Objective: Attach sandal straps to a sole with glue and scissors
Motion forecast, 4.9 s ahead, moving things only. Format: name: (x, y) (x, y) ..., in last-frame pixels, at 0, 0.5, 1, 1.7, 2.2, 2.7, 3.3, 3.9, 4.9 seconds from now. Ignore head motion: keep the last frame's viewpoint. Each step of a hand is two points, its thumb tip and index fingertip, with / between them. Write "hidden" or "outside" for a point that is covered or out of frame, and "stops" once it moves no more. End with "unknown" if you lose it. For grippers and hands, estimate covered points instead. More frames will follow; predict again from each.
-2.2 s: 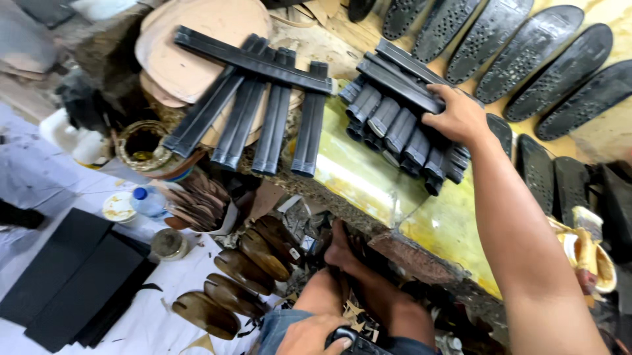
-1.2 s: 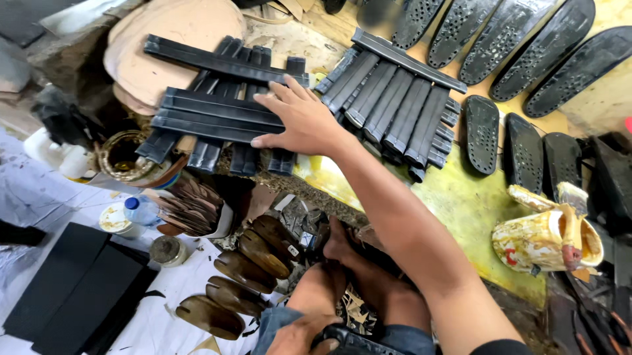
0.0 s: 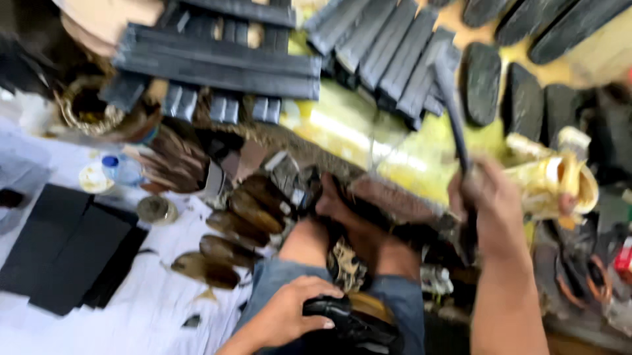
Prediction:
single black strap: (460, 153) (404, 274) (380, 273) (420, 287) (393, 321) outside outside outside (384, 318)
black sandal sole on wooden last: (354, 320) (362, 321) (355, 331) (377, 286) (363, 279) (375, 294) (382, 297) (384, 297) (397, 298)
left hand: (332, 319)/(339, 292) (344, 311)/(345, 287) (323, 350)/(332, 296) (350, 269)/(348, 253) (334, 303)/(345, 285) (334, 316)/(341, 314) (330, 326)/(346, 316) (334, 326)/(347, 313) (389, 337)/(376, 287)
right hand: (483, 162)/(457, 166) (404, 304)/(405, 294) (384, 315)/(379, 295) (414, 325)/(434, 298) (397, 335)/(396, 338) outside/(404, 351) outside (376, 352)/outside (393, 327)/(396, 310)

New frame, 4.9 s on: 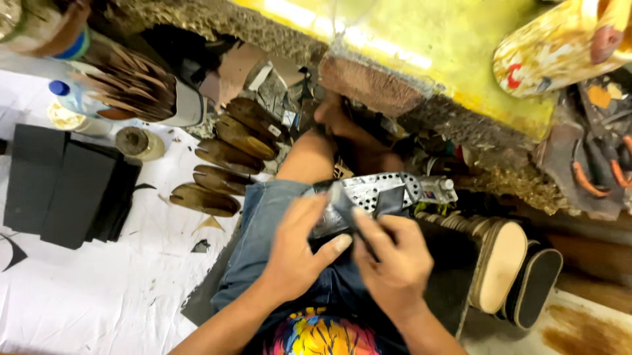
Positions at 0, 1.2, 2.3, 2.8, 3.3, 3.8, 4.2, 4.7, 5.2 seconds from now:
single black strap: (355, 222) (341, 203) (358, 204) (442, 199) (362, 268) (362, 271) (374, 267) (380, 288) (372, 282)
wooden glue brush with red tip: (612, 28) outside (600, 6) (602, 15) hidden hidden hidden hidden hidden
left hand: (349, 238)/(338, 188) (365, 138)/(374, 132) (364, 138)/(367, 129) (353, 220)/(344, 189) (325, 234)/(317, 192) (323, 233)/(321, 193) (319, 235)/(321, 195) (318, 248)/(313, 196) (314, 243)/(320, 199)
right hand: (363, 230)/(365, 212) outside (628, 1)/outside (425, 204)/(426, 184) (351, 250)/(356, 273) (354, 250)/(360, 276) (367, 251)/(369, 269) (373, 268)/(375, 288) (369, 267)/(371, 290)

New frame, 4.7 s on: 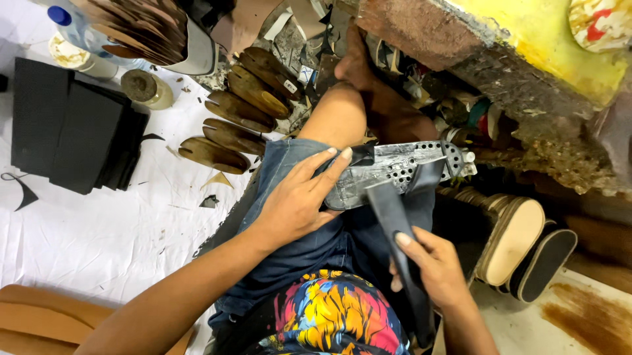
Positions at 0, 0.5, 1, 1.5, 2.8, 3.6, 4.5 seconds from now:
single black strap: (405, 256) (397, 250) (396, 251) (389, 255) (382, 167) (391, 183) (394, 185)
black sandal sole on wooden last: (388, 173) (390, 174) (396, 174) (398, 173) (390, 141) (381, 175) (374, 184)
left hand: (343, 212)/(346, 156) (339, 206)/(353, 159) (342, 205)/(360, 164) (346, 204)/(376, 182) (356, 149)/(373, 120) (350, 170)/(349, 168) (336, 164)/(334, 198)
right hand: (400, 236)/(399, 255) (395, 234)/(395, 258) (396, 235)/(394, 257) (381, 236)/(383, 262) (384, 197)/(388, 204) (418, 205)/(418, 213) (418, 207)/(418, 222)

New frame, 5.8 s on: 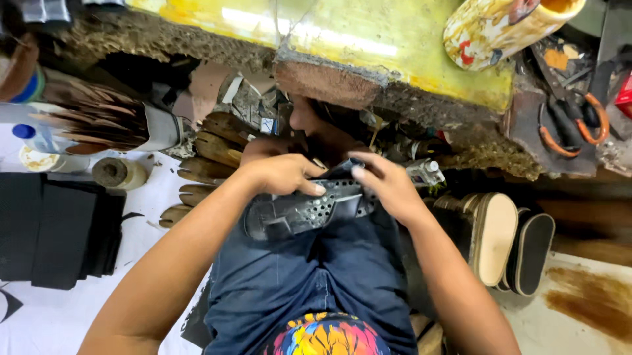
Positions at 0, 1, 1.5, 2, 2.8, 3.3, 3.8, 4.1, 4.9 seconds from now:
wooden glue brush with red tip: (523, 8) (523, 8) (475, 126) (447, 194) (347, 200) (365, 196) (465, 89) (547, 2) (547, 2)
orange-handled scissors: (563, 106) (563, 106) (563, 106) (563, 106) (563, 106) (563, 106) (563, 106) (560, 108) (403, 174)
left hand: (331, 198)/(334, 184) (323, 195)/(342, 178) (333, 197)/(339, 170) (329, 197)/(337, 173) (336, 193)/(340, 171) (336, 197)/(340, 170) (323, 195)/(337, 173) (325, 189)/(342, 170) (335, 192)/(344, 168)
right hand: (355, 172)/(353, 151) outside (475, 16)/outside (414, 199)/(430, 180) (350, 210)/(339, 185) (366, 201)/(357, 180) unknown

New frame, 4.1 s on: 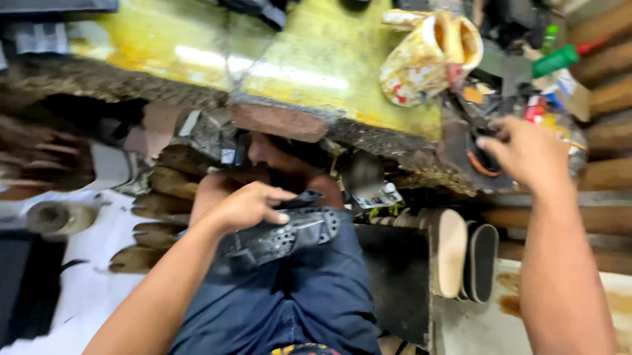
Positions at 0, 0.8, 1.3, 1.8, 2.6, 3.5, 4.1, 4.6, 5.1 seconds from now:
single black strap: (301, 199) (302, 200) (303, 201) (303, 211) (306, 229) (308, 227) (292, 230) (296, 233) (306, 237)
black sandal sole on wooden last: (276, 241) (279, 235) (277, 237) (281, 241) (282, 251) (290, 250) (276, 251) (288, 251) (285, 259)
orange-handled scissors: (479, 136) (357, 200) (375, 189) (467, 123) (473, 126) stops
left hand: (285, 219)/(301, 200) (295, 222)/(302, 198) (295, 222)/(302, 199) (286, 228)/(306, 207) (297, 231)/(310, 212) (310, 240)/(306, 217) (269, 235)/(266, 216) (272, 255)/(270, 227) (308, 236)/(305, 218)
right hand: (492, 124)/(502, 115) (355, 224)/(368, 185) (376, 216)/(397, 202) (452, 140)/(467, 124) (332, 232)/(325, 236) (317, 235)/(316, 202) (315, 246)/(308, 217) (313, 252)/(309, 223) (430, 163)/(426, 159)

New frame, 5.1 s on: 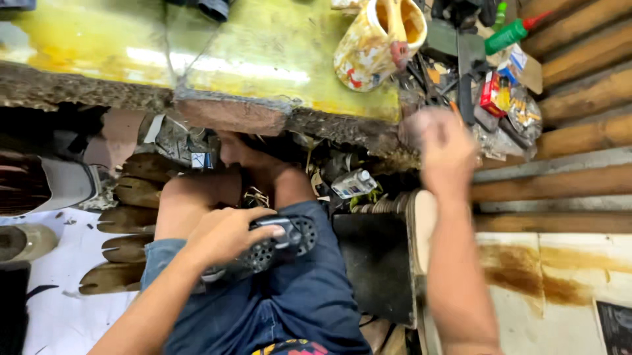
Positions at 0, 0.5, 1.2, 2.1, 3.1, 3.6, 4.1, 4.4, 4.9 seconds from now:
single black strap: (278, 227) (273, 212) (275, 218) (272, 214) (274, 218) (277, 210) (288, 204) (300, 198) (304, 199)
black sandal sole on wooden last: (259, 251) (250, 229) (250, 235) (247, 232) (245, 237) (253, 232) (265, 235) (282, 231) (282, 232)
orange-handled scissors: (434, 99) (440, 97) (332, 276) (331, 267) (328, 256) (336, 265) (347, 231) (354, 226) (356, 230)
left hand: (280, 226)/(277, 208) (288, 230)/(268, 198) (283, 231)/(270, 204) (283, 232)/(267, 201) (285, 241)/(266, 204) (245, 246)/(250, 203) (265, 232)/(256, 205) (281, 224)/(260, 218) (284, 226)/(264, 211)
right hand: (393, 139)/(389, 135) (432, 101)/(449, 94) (352, 277)/(323, 297) (354, 251)/(318, 292) (343, 246)/(320, 284) (335, 290)/(338, 271) (353, 259)/(372, 230) (360, 253)/(367, 224) (362, 252)/(373, 233)

